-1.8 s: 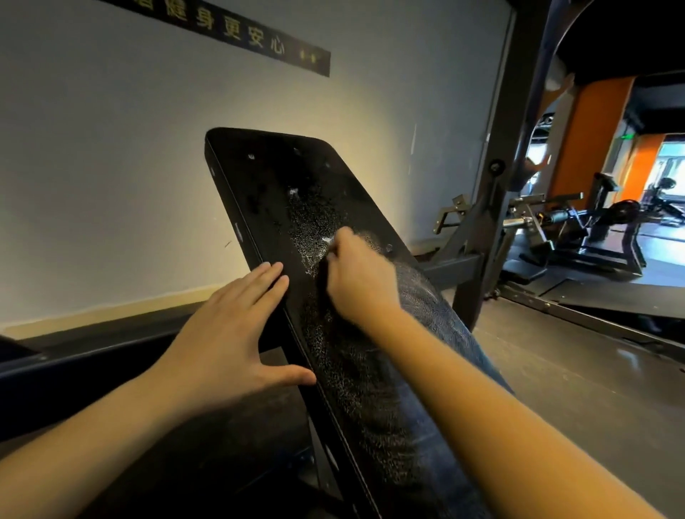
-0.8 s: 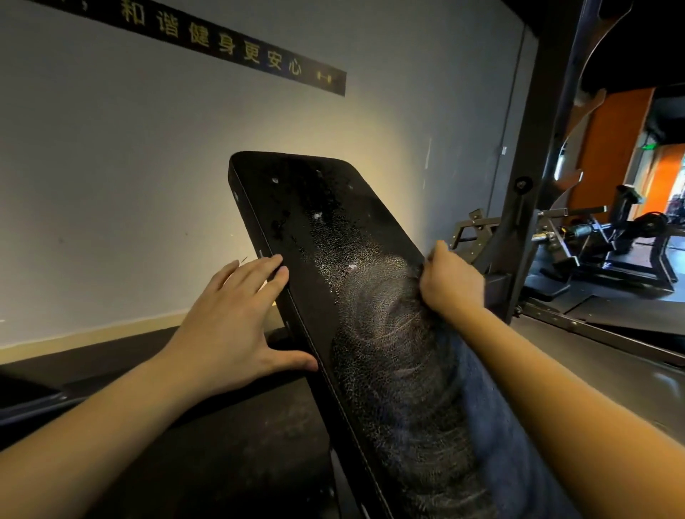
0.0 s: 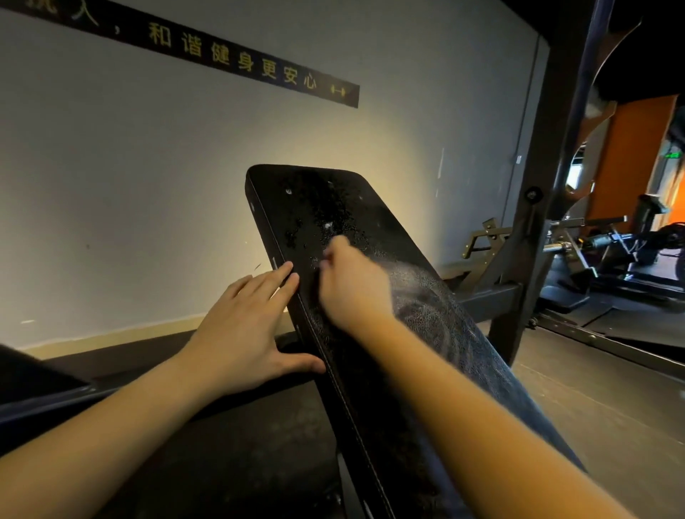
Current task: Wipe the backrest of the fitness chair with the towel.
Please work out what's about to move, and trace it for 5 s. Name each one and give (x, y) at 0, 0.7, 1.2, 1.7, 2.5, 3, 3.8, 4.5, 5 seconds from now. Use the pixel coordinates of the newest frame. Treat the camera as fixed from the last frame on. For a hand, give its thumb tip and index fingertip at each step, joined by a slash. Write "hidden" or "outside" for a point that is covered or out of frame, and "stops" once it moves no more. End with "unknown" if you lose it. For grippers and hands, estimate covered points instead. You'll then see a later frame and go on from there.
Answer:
small dark red towel: hidden hidden hidden hidden (413, 396) (390, 384) (354, 366) (404, 396) (358, 403)
left hand: (329, 365)/(302, 263) (328, 369)/(302, 265) (335, 368)/(306, 265) (346, 384)/(304, 273) (344, 383)/(307, 273) (349, 383)/(309, 272) (350, 384)/(308, 271) (345, 383)/(308, 274) (345, 378)/(305, 272)
right hand: (326, 263)/(331, 259) (318, 345)/(322, 341) (357, 291)/(362, 291) (401, 294)/(404, 293) (415, 396)/(412, 389) (395, 299)/(397, 300) (359, 374)/(357, 366) (407, 395)/(404, 386) (358, 413)/(355, 403)

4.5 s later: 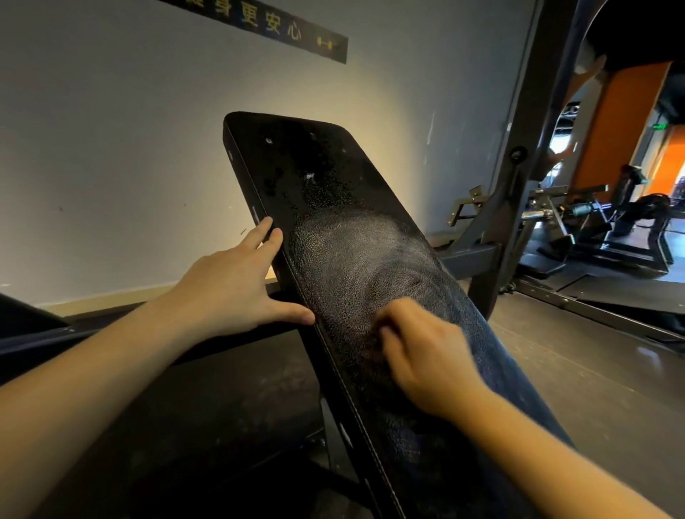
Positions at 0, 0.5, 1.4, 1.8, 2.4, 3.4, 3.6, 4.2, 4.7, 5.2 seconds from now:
small dark red towel: (379, 333) (335, 336) (523, 393) (521, 401) outside outside outside outside outside outside
left hand: (322, 318)/(288, 219) (322, 314)/(285, 218) (420, 513)/(381, 382) (409, 501)/(369, 417) outside/(401, 480) outside outside outside outside outside
right hand: (382, 331)/(379, 324) (334, 345)/(332, 337) (512, 377)/(525, 358) (518, 413)/(533, 396) outside outside outside outside outside outside

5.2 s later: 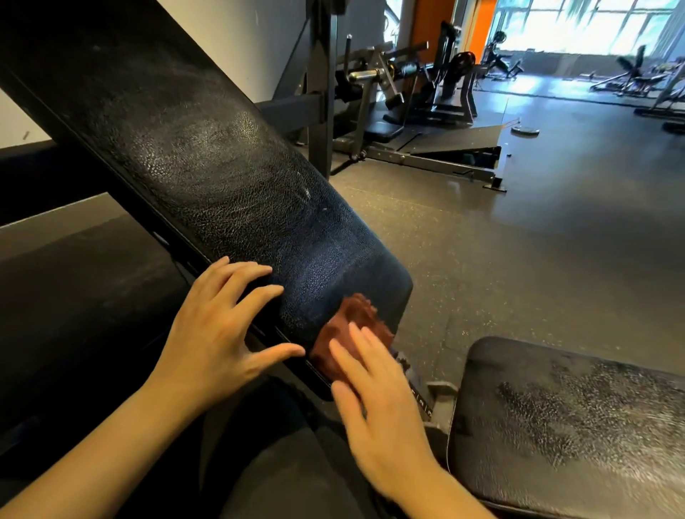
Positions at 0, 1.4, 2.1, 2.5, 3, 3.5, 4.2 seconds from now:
small dark red towel: (349, 333) (362, 263) (350, 218) (336, 195) (320, 182) (302, 168) (182, 156)
left hand: (303, 345)/(275, 290) (299, 345)/(276, 290) (243, 301)/(209, 241) (225, 280)/(185, 219) (223, 277)/(168, 206) (214, 276)/(169, 207) (128, 178)/(92, 128)
right hand: (336, 379)/(334, 338) (358, 282)/(357, 260) (328, 232)/(332, 219) (322, 207)/(328, 193) (307, 194)/(312, 184) (294, 178)/(297, 171) (174, 199)/(165, 174)

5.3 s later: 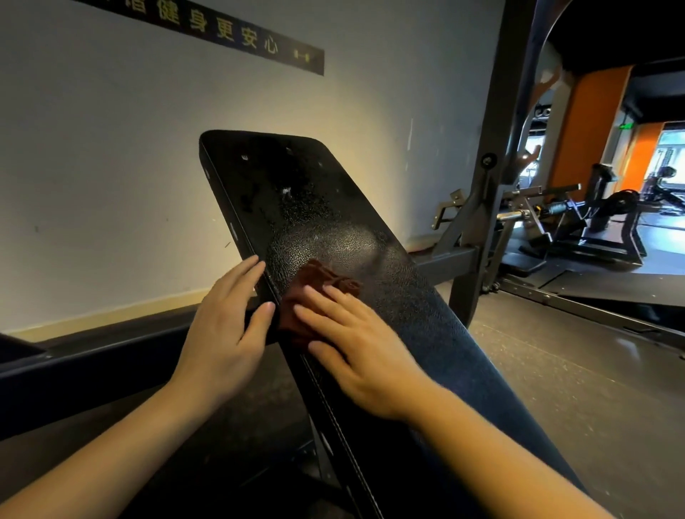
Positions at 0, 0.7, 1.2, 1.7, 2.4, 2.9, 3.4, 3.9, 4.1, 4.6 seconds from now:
small dark red towel: (314, 295) (315, 290) (321, 301) (337, 295) (326, 251) (358, 211) (273, 202) (275, 198) (347, 183) (341, 181)
left hand: (273, 301)/(267, 258) (265, 296)/(264, 259) (298, 291)/(288, 301) (356, 283)/(341, 268) (309, 245)/(299, 254) (256, 204)/(239, 172) (236, 212)/(231, 167) (235, 210)/(231, 168) (237, 211)/(234, 170) (229, 158)/(218, 136)
right hand: (312, 340)/(297, 304) (334, 323)/(313, 309) (354, 274)/(339, 276) (352, 266)/(353, 282) (332, 216)/(318, 222) (355, 190)/(352, 188) (257, 202)/(260, 200) (263, 192)/(266, 194) (343, 174)/(349, 180) (337, 173)/(341, 179)

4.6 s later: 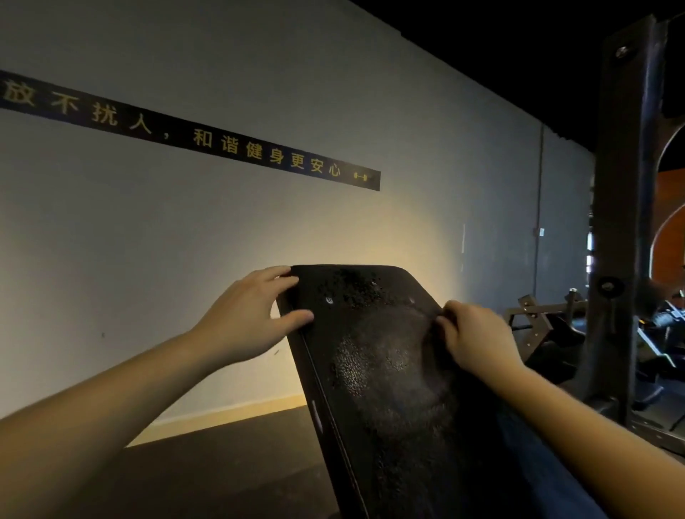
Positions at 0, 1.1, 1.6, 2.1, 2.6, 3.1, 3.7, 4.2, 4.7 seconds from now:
small dark red towel: (442, 324) (413, 298) (347, 296) (335, 296) (331, 295) (340, 316) (335, 293) (388, 299) (399, 297)
left hand: (315, 307)/(302, 275) (292, 278)/(296, 262) stops
right hand: (438, 315)/(440, 321) (408, 292)/(411, 297) (339, 289)/(341, 292) (325, 292)/(328, 292) (322, 292)/(325, 294) (328, 312)/(330, 316) (323, 290)/(326, 293) (385, 296)/(388, 299) (395, 293)/(400, 298)

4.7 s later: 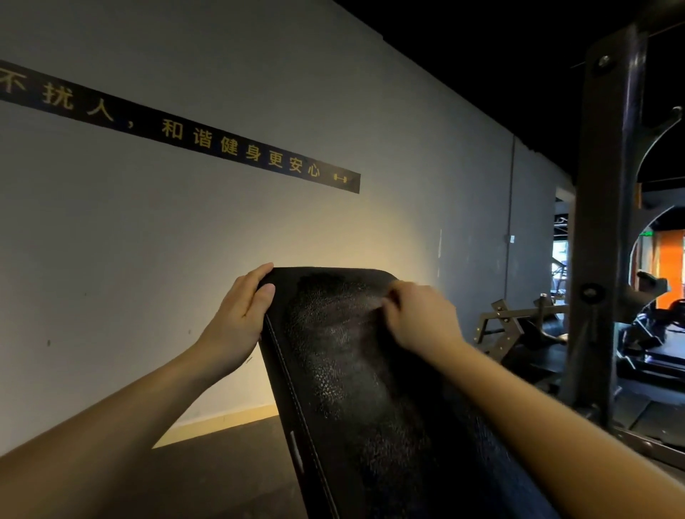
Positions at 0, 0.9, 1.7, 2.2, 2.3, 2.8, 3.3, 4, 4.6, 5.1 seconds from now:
small dark red towel: (389, 304) (309, 279) (407, 290) (333, 309) (388, 285) (289, 291) (284, 260) (296, 347) (342, 330) (312, 336)
right hand: (384, 300)/(390, 306) (302, 281)/(305, 281) (406, 285)/(408, 290) (320, 309)/(320, 309) (384, 284)/(385, 286) (273, 294)/(273, 296) (280, 259)/(282, 260) (282, 346)/(275, 340) (326, 321)/(323, 302) (318, 350)/(311, 318)

